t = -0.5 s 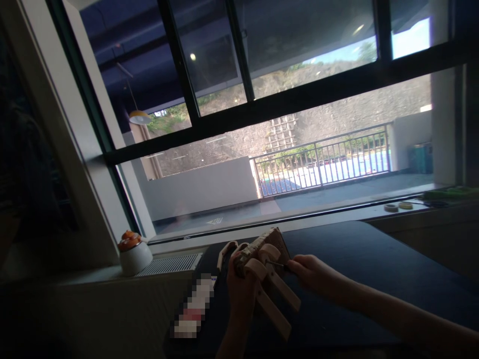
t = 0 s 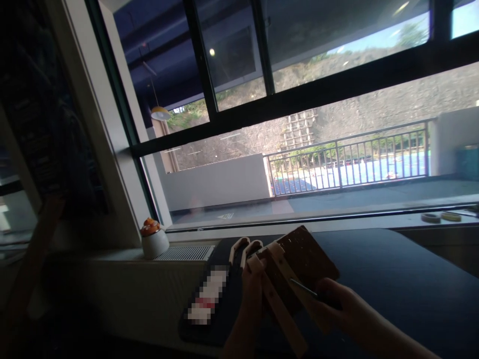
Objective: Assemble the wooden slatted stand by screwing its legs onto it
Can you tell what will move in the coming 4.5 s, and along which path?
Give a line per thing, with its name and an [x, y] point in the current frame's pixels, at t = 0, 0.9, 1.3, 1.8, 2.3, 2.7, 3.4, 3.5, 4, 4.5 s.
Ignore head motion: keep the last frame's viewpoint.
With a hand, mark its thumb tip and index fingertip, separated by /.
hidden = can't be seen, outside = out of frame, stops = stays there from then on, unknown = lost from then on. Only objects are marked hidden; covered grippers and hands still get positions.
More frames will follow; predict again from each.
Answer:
wooden slatted stand with legs: [293, 276] [289, 280] [291, 282] [291, 283] [287, 284] [302, 291] [297, 289] [297, 289] [298, 294] hidden
small dark-handled screwdriver: [314, 294] [321, 277] [306, 269] [303, 269] [301, 273] [295, 261] [285, 264] [286, 264] [285, 268] [293, 269]
left hand: [263, 258]/[263, 251] [267, 259]/[260, 247] [269, 260]/[263, 251] [270, 261]/[264, 252] [270, 266]/[265, 254] [274, 262]/[278, 270] [211, 277]/[220, 270] [224, 272]/[229, 265] [270, 268]/[266, 277] unknown
right hand: [308, 298]/[311, 300] [330, 285]/[314, 275] [317, 276]/[309, 278] [314, 281]/[308, 287] [319, 280]/[308, 282] [293, 262]/[296, 266] [288, 256]/[288, 260] [288, 257]/[288, 260] [288, 260]/[289, 264] [300, 272]/[295, 271]

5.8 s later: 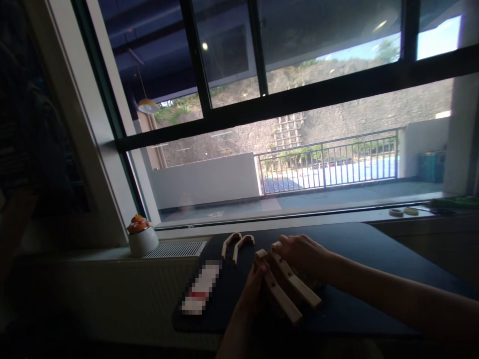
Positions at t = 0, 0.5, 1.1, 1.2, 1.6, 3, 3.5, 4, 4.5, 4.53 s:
right hand: [290, 255]/[282, 255] [287, 247]/[289, 244] [280, 244]/[286, 244] [280, 245]/[285, 242] unknown

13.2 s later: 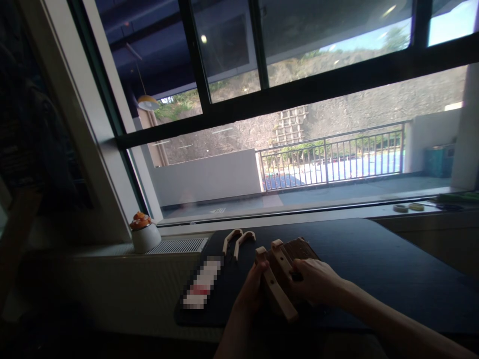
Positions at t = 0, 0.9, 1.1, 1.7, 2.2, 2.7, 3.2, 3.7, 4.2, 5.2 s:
small dark-handled screwdriver: [296, 276] [299, 224] [295, 234] [286, 245] [286, 248] [285, 248] [279, 242] [282, 238] stops
left hand: [267, 261]/[271, 257] [267, 262]/[271, 256] [268, 261]/[272, 255] [268, 261]/[271, 254] [268, 262]/[273, 255] [271, 258]/[276, 259] [276, 254]/[279, 256] [286, 248]/[288, 256] stops
right hand: [292, 280]/[296, 280] [288, 222]/[293, 226] [286, 234]/[291, 236] [281, 243]/[285, 245] [281, 247]/[284, 248] [279, 241]/[282, 239] [270, 235]/[274, 232] [279, 233]/[278, 230] [278, 230]/[277, 227] [280, 229]/[278, 228]

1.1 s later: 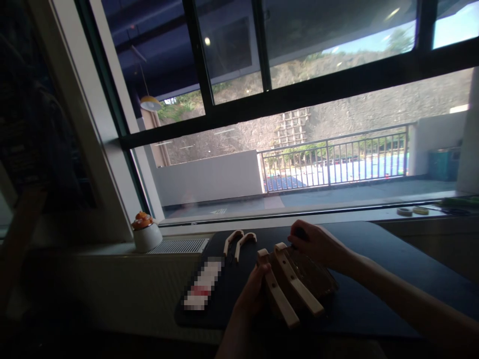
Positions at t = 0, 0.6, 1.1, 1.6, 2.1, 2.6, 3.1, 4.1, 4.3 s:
small dark-handled screwdriver: [296, 236] [287, 247] [287, 251] [286, 251] [280, 244] [283, 240] [282, 240] [281, 239] [282, 236]
left hand: [269, 264]/[272, 258] [269, 264]/[272, 256] [269, 265]/[273, 258] [272, 261]/[277, 261] [277, 257]/[280, 259] [286, 251]/[289, 259] stops
right hand: [287, 237]/[292, 239] [282, 246]/[286, 248] [282, 250]/[285, 251] [280, 243]/[282, 242] [270, 237]/[275, 234] [280, 236]/[279, 233] [279, 233]/[278, 230] stops

